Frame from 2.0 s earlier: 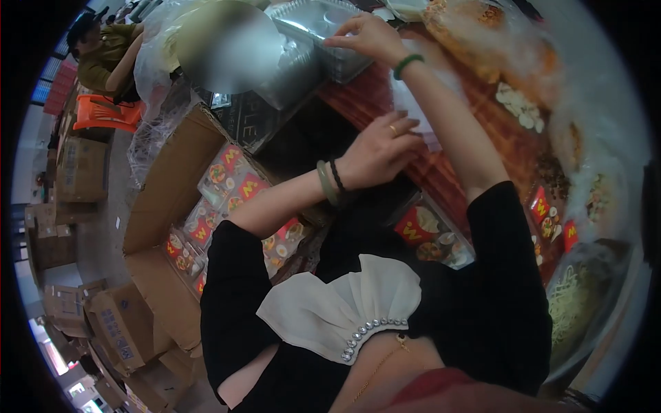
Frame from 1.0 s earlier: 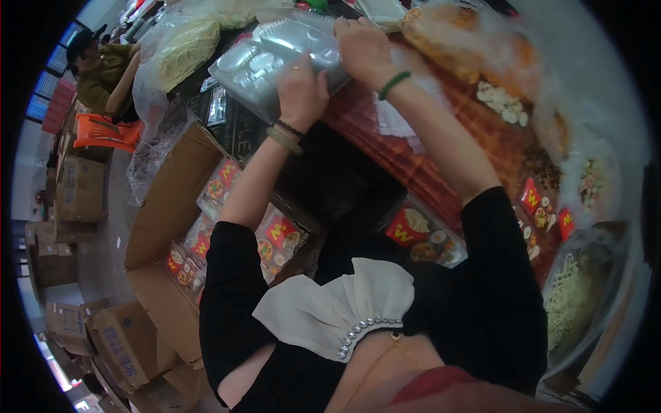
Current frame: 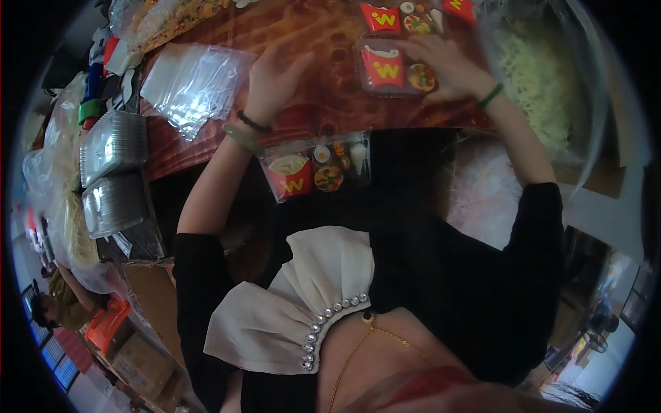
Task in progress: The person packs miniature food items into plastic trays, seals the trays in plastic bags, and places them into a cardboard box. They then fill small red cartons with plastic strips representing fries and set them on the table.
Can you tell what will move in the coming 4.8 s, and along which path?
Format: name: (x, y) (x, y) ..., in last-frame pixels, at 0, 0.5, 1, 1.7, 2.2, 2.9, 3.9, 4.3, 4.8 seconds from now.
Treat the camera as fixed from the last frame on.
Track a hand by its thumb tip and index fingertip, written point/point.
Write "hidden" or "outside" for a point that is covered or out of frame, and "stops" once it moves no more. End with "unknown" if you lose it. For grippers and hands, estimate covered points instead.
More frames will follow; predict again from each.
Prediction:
clear tray of miniature food: (401, 68) (316, 75) (316, 76) (317, 77) (317, 77) (318, 77) (320, 83) (286, 85) (280, 74)
clear plastic lid: (398, 66) (319, 72) (320, 73) (319, 74) (320, 74) (321, 74) (323, 81) (291, 83) (284, 72)
clear plastic bag: (198, 85) (198, 85) (198, 85) (197, 80) (198, 79) (204, 78) (219, 68) (217, 74) (219, 76)
left hand: (309, 59)/(295, 43) (231, 86)/(222, 80) (228, 81)/(223, 79) (218, 75)/(216, 76) (213, 76)/(214, 76) (223, 68)/(216, 63) (244, 83)/(235, 78) (248, 76)/(242, 75) (247, 74)/(239, 66)
right hand: (432, 96)/(401, 43) (340, 102)/(318, 49) (337, 107)/(319, 53) (337, 106)/(319, 51) (337, 105)/(318, 51) (337, 105)/(316, 51) (339, 109)/(312, 59) (317, 104)/(271, 66) (307, 91)/(266, 60)

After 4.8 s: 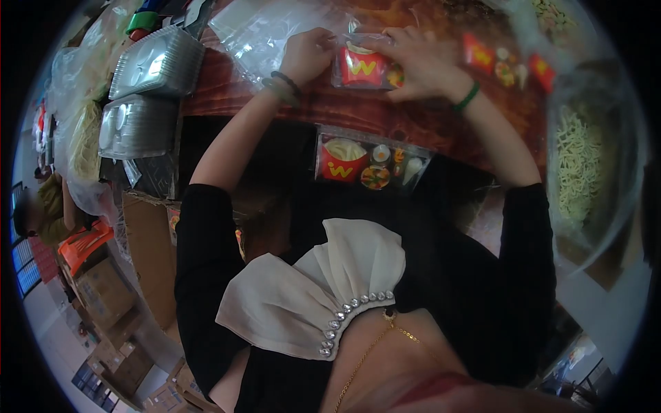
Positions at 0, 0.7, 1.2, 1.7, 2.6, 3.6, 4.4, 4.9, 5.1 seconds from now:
clear tray of miniature food: (380, 65) (386, 60) (386, 63) (352, 57) (368, 148) (369, 145) (367, 151) (357, 154) (367, 166)
clear plastic lid: (378, 63) (385, 58) (386, 62) (354, 58) hidden hidden hidden hidden hidden
clear plastic bag: (299, 36) (321, 35) (361, 47) (357, 60) (368, 142) (369, 143) (367, 150) (356, 155) (367, 166)
left hand: (336, 47)/(330, 36) (338, 58)/(336, 50) (371, 60)/(374, 42) (446, 111)/(461, 100) (338, 80)/(345, 75) (332, 109)/(335, 103) (343, 148)/(350, 114) (363, 217)/(375, 197) (338, 171)/(341, 147)
right hand: (391, 90)/(367, 44) (386, 86)/(382, 35) (429, 103)/(419, 62) (438, 75)/(439, 48) (334, 79)/(332, 65) (405, 99)/(403, 97) (435, 119)/(432, 131) (401, 160)/(389, 148) (349, 127)/(343, 94)

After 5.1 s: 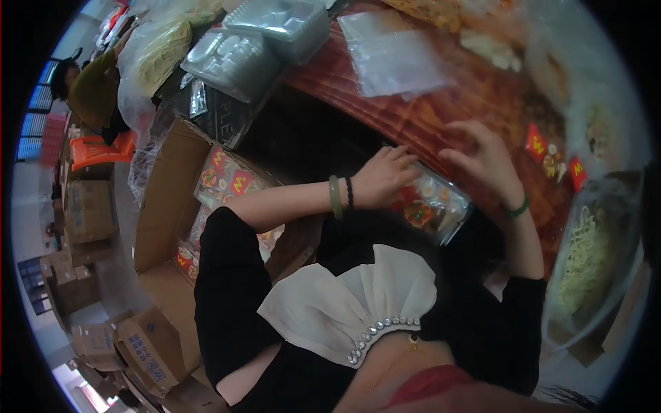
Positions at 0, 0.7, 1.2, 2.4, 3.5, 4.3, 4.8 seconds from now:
clear tray of miniature food: (545, 155) (545, 155) (545, 155) (544, 153) (508, 167) (490, 140) (493, 138)
clear plastic lid: (281, 17) (272, 17) (258, 15) (547, 152) (508, 164) (491, 136) (493, 135)
clear plastic bag: (393, 57) (393, 57) (393, 57) (393, 57) (406, 70) (434, 83) (455, 94)
left hand: (407, 193)/(419, 173) (366, 109)/(369, 81) (283, 41)/(270, 24) (479, 129)/(480, 100) (456, 95)/(455, 94) (462, 104)/(460, 94) (473, 113)/(479, 105)
right hand: (442, 158)/(445, 132) (277, 28)/(290, 25) (285, 28)/(289, 26) (546, 178)/(560, 136) (501, 187)/(515, 140) (487, 159)/(493, 117) (486, 154)/(503, 109)

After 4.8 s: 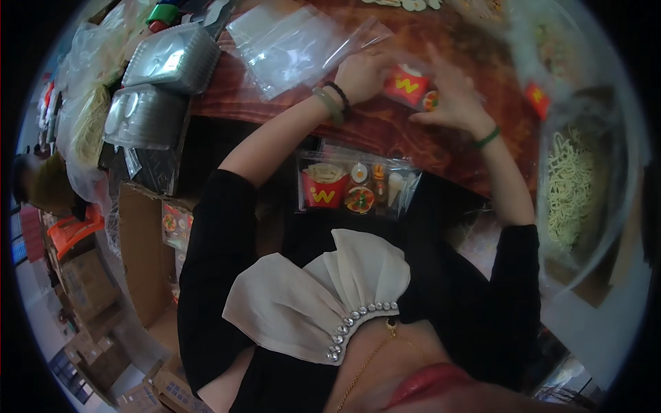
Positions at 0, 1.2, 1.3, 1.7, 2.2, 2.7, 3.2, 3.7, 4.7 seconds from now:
clear tray of miniature food: (421, 91) (395, 74) (391, 67) (390, 186) (344, 181) (350, 176) (359, 179) (354, 187) (344, 205)
clear plastic lid: (419, 88) (398, 70) (395, 64) hidden hidden hidden hidden hidden hidden
clear plastic bag: (367, 57) (390, 67) (392, 67) (396, 179) (352, 163) (355, 163) (363, 173) (357, 180) (347, 199)
left hand: (390, 71)/(395, 60) (430, 112)/(434, 99) (441, 123)/(446, 111) (454, 98)/(459, 85) (329, 94)/(339, 92) (338, 99)/(347, 91) (346, 129)/(349, 115) (313, 115)/(332, 101) (323, 193)/(284, 161)
right hand: (418, 111)/(422, 55) (432, 129)/(436, 91) (438, 108)/(453, 79) (491, 103)/(491, 99) (349, 84)/(354, 76) (353, 79)/(350, 74) (408, 118)/(404, 108) (412, 138)/(416, 145) (386, 188)/(377, 162)

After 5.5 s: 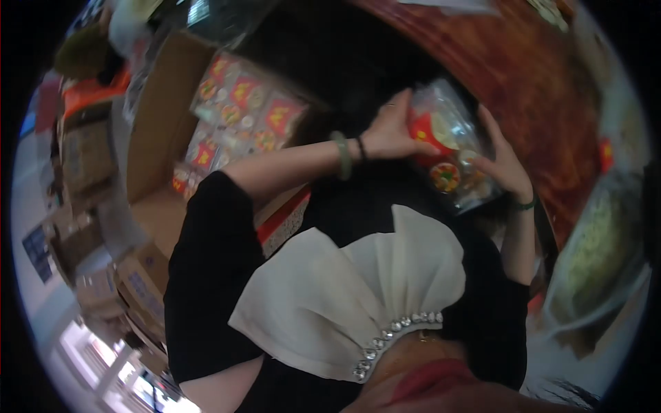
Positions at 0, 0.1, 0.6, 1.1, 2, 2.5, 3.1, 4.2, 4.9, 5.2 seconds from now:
clear tray of miniature food: (444, 160) (436, 157) (420, 157) (237, 127) (242, 210) (247, 206) hidden hidden hidden hidden
clear tray of miniature food: (449, 148) (432, 146) (407, 146) (166, 184) (221, 214) (226, 212) (227, 207) hidden hidden hidden
bagged tray of miniature food: (444, 170) (438, 165) (433, 166) (258, 128) (246, 214) hidden hidden hidden hidden hidden
clear plastic bag: (444, 160) (436, 157) (420, 157) (237, 127) (242, 210) (247, 206) hidden hidden hidden hidden
clear plastic bag: (449, 148) (432, 146) (407, 146) (166, 184) (221, 214) (226, 212) (227, 207) hidden hidden hidden
left hand: (430, 152)/(406, 88) (432, 155)/(400, 88) (424, 128)/(387, 69) (217, 159)/(220, 105) (227, 210)/(229, 182) (249, 196)/(239, 168) (174, 67)/(164, 59) outside outside unknown
right hand: (473, 159)/(479, 111) (448, 172)/(456, 105) (441, 144)/(430, 108) unknown

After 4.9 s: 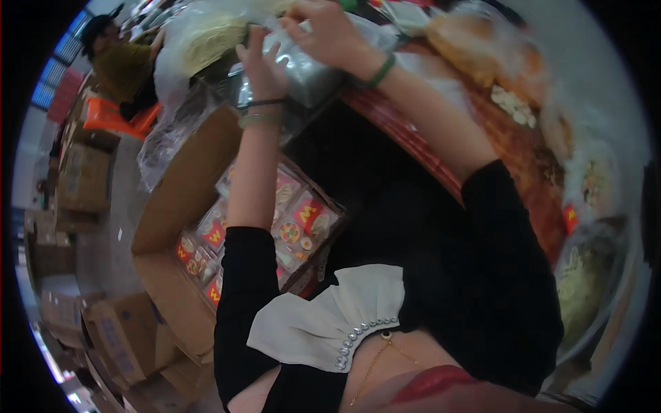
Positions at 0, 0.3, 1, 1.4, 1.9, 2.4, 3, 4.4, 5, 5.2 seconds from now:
empty clear plastic tray: (271, 31) (350, 38) (489, 97) (511, 120) (479, 138) (514, 133) (542, 200) (545, 197) (550, 184) (555, 180)
empty clear plastic tray: hidden hidden hidden (515, 135) (519, 140) (546, 160) (546, 160) hidden hidden hidden
empty clear plastic tray: hidden hidden hidden hidden hidden (514, 154) (538, 229) (536, 235) stops
left hand: (248, 36)/(262, 33) (325, 21)/(342, 20) (479, 74)/(485, 72) (511, 119)/(510, 108) (475, 117)/(462, 101) (519, 135)/(489, 107) (536, 202)/(533, 196) (554, 192)/(553, 190) (555, 200)/(552, 193) (555, 185)/(554, 181)
right hand: (280, 30)/(283, 29) (432, 60)/(431, 44) (503, 98)/(496, 91) (510, 140)/(502, 137) (525, 126)/(521, 130) (518, 160)/(514, 157) (555, 216)/(554, 207) (547, 203)/(541, 198) (565, 214)/(564, 208) (573, 222)/(572, 212)

